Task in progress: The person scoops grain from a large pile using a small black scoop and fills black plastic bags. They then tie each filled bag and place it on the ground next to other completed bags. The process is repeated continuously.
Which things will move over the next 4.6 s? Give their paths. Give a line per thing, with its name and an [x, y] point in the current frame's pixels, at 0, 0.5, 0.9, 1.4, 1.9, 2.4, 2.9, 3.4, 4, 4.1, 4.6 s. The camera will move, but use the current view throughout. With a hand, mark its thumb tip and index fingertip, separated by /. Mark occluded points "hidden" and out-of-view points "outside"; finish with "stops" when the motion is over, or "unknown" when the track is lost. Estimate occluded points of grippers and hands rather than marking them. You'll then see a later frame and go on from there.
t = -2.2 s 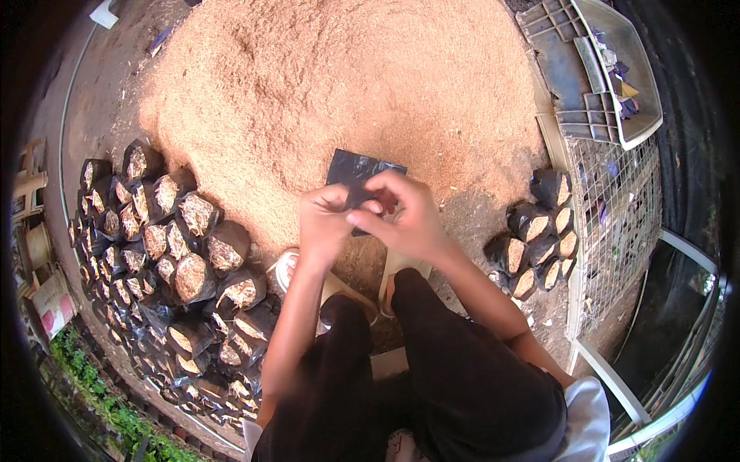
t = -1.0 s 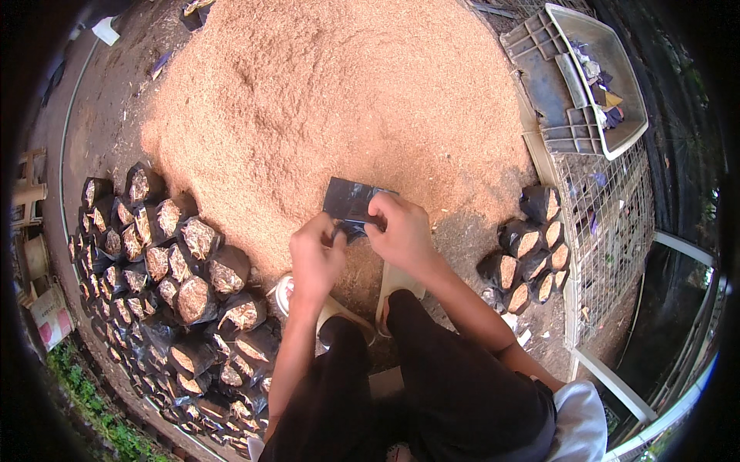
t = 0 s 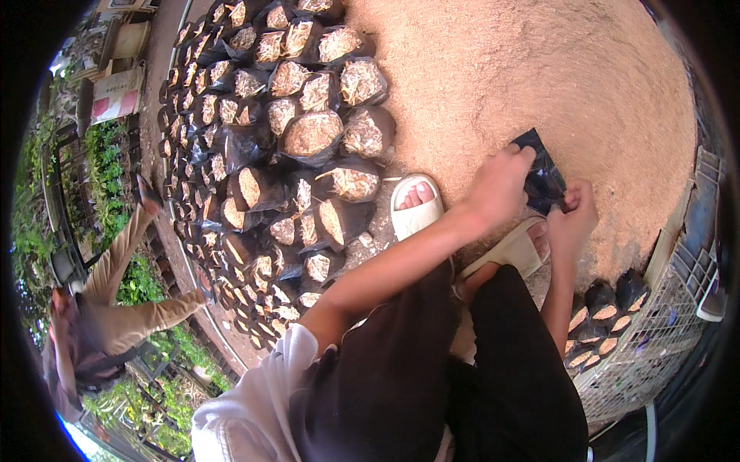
black plastic planting bag: [546, 187] [537, 188] [561, 188] [549, 168] [543, 171] [554, 167] [558, 176] [557, 169] [528, 169] [517, 159] [529, 156]
left hand: [515, 184]/[520, 169] [499, 168]/[499, 159] [524, 181]/[520, 176] [524, 195]/[517, 189] [521, 195]/[512, 195] [525, 187]/[514, 193] [533, 177]/[526, 172] [528, 195]/[541, 192] [508, 170]/[510, 149] [496, 162]/[502, 142] [503, 140]/[500, 126]
right hand: [558, 205]/[567, 190] [568, 197]/[582, 186] [544, 208]/[540, 195] [538, 184]/[555, 170] [534, 184]/[538, 170] [542, 167]/[554, 158] [532, 185]/[540, 171] [543, 186]/[541, 185] [522, 188]/[525, 161] [551, 160]/[563, 132] [579, 15]/outside

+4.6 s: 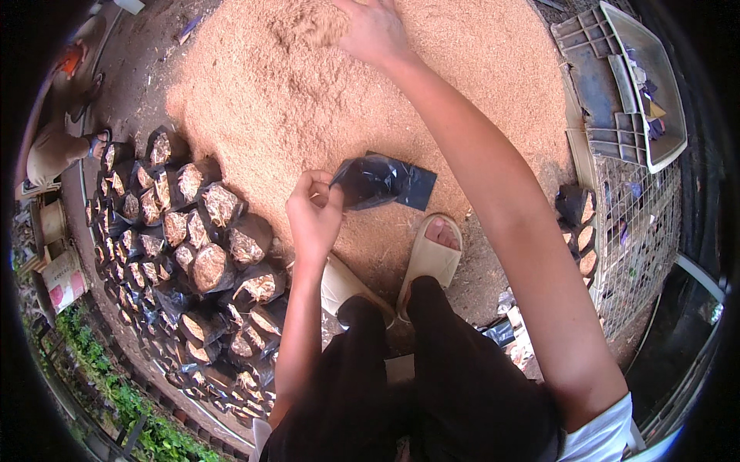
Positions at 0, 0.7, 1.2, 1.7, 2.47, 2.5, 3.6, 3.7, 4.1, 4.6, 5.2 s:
black plastic planting bag: [368, 182] [370, 147] [340, 166] [351, 138] [367, 146] [368, 144] [357, 138] [359, 141] [368, 146] [360, 145] [349, 145]
left hand: [336, 187]/[328, 177] [337, 146]/[334, 154] [326, 144]/[325, 148] [321, 151]/[318, 157] [338, 145]/[334, 152] [337, 141]/[334, 151] [320, 133]/[313, 136] [325, 143]/[314, 136] [333, 144]/[329, 134] [329, 132]/[326, 119] [319, 144]/[311, 126]
right hand: [335, 22]/outside [403, 48]/[396, 37] [339, 161]/[334, 139] [347, 106]/[345, 71] [414, 54]/[397, 45] [413, 58]/[395, 47] [357, 90]/[361, 62] [375, 88]/[386, 53] [387, 91]/[393, 61] [368, 92]/[356, 82] [361, 114]/[346, 110]

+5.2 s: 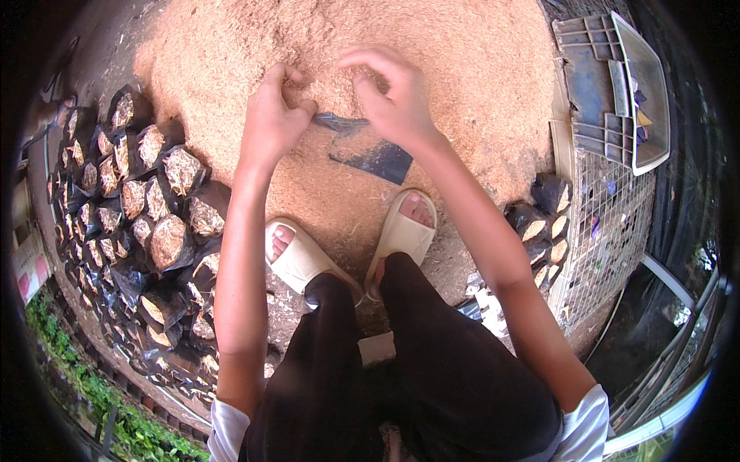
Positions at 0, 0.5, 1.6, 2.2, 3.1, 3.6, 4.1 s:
black plastic planting bag: [335, 106] [348, 115] [355, 123] [357, 121] [394, 134] [450, 204] [481, 218]
left hand: [302, 102]/[296, 82] [313, 120]/[305, 102] [306, 129]/[319, 117] [329, 140]/[328, 120] [357, 121]/[347, 127] [444, 183]/[432, 184] [451, 204]/[442, 193]
right hand: [358, 72]/[341, 66] [373, 93]/[381, 113] [395, 124]/[393, 129] [400, 128]/[394, 130] [429, 130]/[425, 136] [469, 198]/[466, 187] [511, 217]/[505, 210]

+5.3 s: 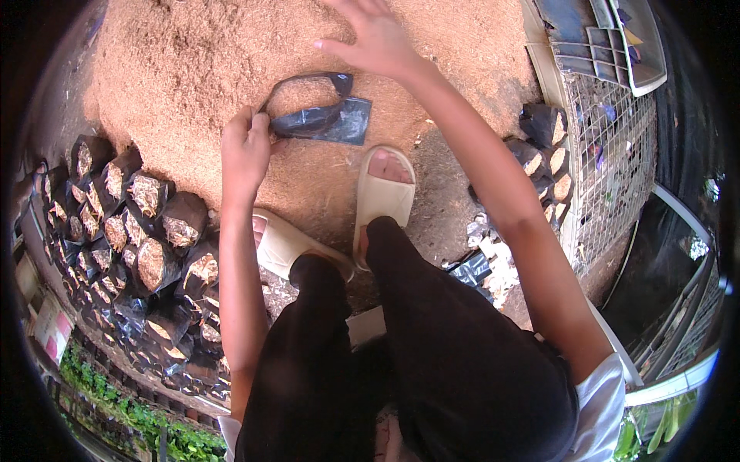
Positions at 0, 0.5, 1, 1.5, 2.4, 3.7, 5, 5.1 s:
black plastic planting bag: [306, 105] [320, 106] [308, 113] [322, 105] [318, 102] [309, 104] [361, 127] [381, 139]
left hand: [263, 114]/[270, 129] [298, 129]/[275, 126] [277, 113]/[276, 115] [298, 131]/[272, 117] [290, 131]/[267, 114] [291, 134]/[273, 113] [310, 119]/[299, 135] [330, 124]/[316, 139]
right hand: [330, 22]/[326, 0] [363, 9]/[362, 0] [295, 79]/[286, 70] [329, 37]/[325, 21] outside [317, 97]/[301, 73] [406, 141]/[407, 146] [424, 156]/[429, 160]

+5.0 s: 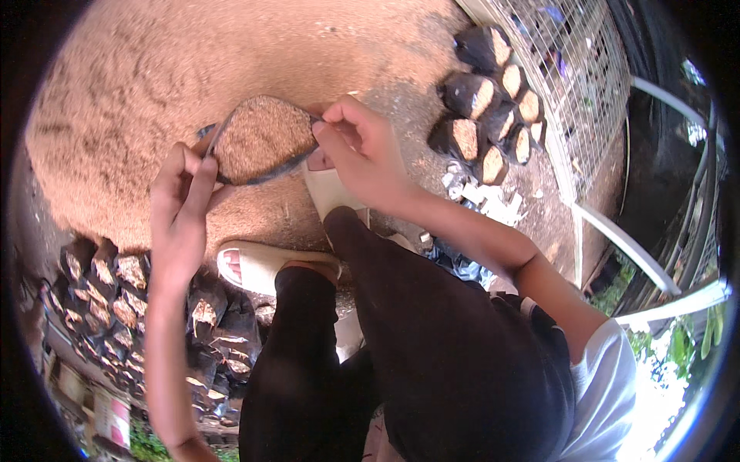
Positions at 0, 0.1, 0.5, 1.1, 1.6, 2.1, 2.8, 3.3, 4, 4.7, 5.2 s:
black plastic planting bag: [264, 140] [288, 141] [414, 101] [439, 113] [432, 118] stops
flat black plastic bag: [206, 132] [206, 132] [206, 132] [206, 132] [254, 119] [112, 169] [156, 172] [159, 167] [193, 139] [230, 101] [213, 118]
black plastic planting bag: hidden hidden hidden hidden [247, 125] [114, 164] [172, 157] [171, 165] [183, 165] [169, 167] [179, 162]
left hand: [209, 160]/[206, 179] [226, 156]/[217, 178] [372, 91]/[364, 98] [418, 119]/[406, 109] [257, 149]/[256, 134] [120, 185]/[101, 152] [171, 170]/[172, 169] [188, 177]/[189, 184] [159, 184]/[180, 197] [139, 201]/[160, 208] [210, 146]/[153, 145]
right hand: [315, 131]/[322, 135] [337, 139]/[346, 140] [510, 113]/[517, 113] [502, 117]/[515, 113] [479, 107]/[482, 109] [268, 118]/[264, 95] [176, 140]/[179, 144] [155, 172]/[167, 152] [199, 119]/[198, 123] [240, 78]/[247, 80] [210, 111]/[215, 109]

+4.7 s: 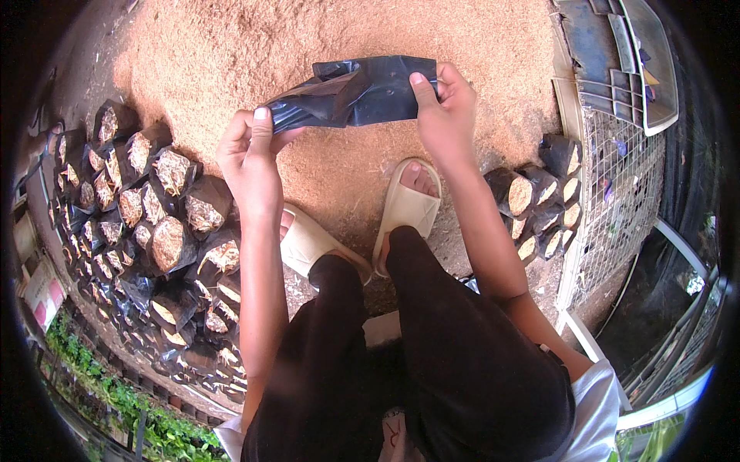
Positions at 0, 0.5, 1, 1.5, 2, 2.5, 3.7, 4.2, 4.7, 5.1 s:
flat black plastic bag: [391, 88] [380, 92] [390, 98] [437, 78] stops
black plastic planting bag: [314, 102] [336, 104] [306, 106] [248, 110] [343, 143] [339, 143] [376, 120] [369, 112] [358, 119] [322, 137]
left hand: [260, 108]/[278, 129] [371, 113]/[323, 71] [285, 103]/[283, 102] [233, 111]/[231, 109] [322, 130]/[315, 116] [329, 149]/[327, 130] [369, 166]/[362, 157] [352, 154]/[343, 153] [329, 149]/[328, 143] [312, 141]/[305, 136]
right hand: [411, 77]/[413, 82] [386, 85]/[388, 87] [413, 83]/[416, 82] [471, 75]/[472, 72] [338, 148]/[343, 133] [352, 143]/[352, 138] [374, 124]/[372, 104] [355, 130]/[357, 113] [351, 150]/[364, 147] [346, 177]/[347, 164]

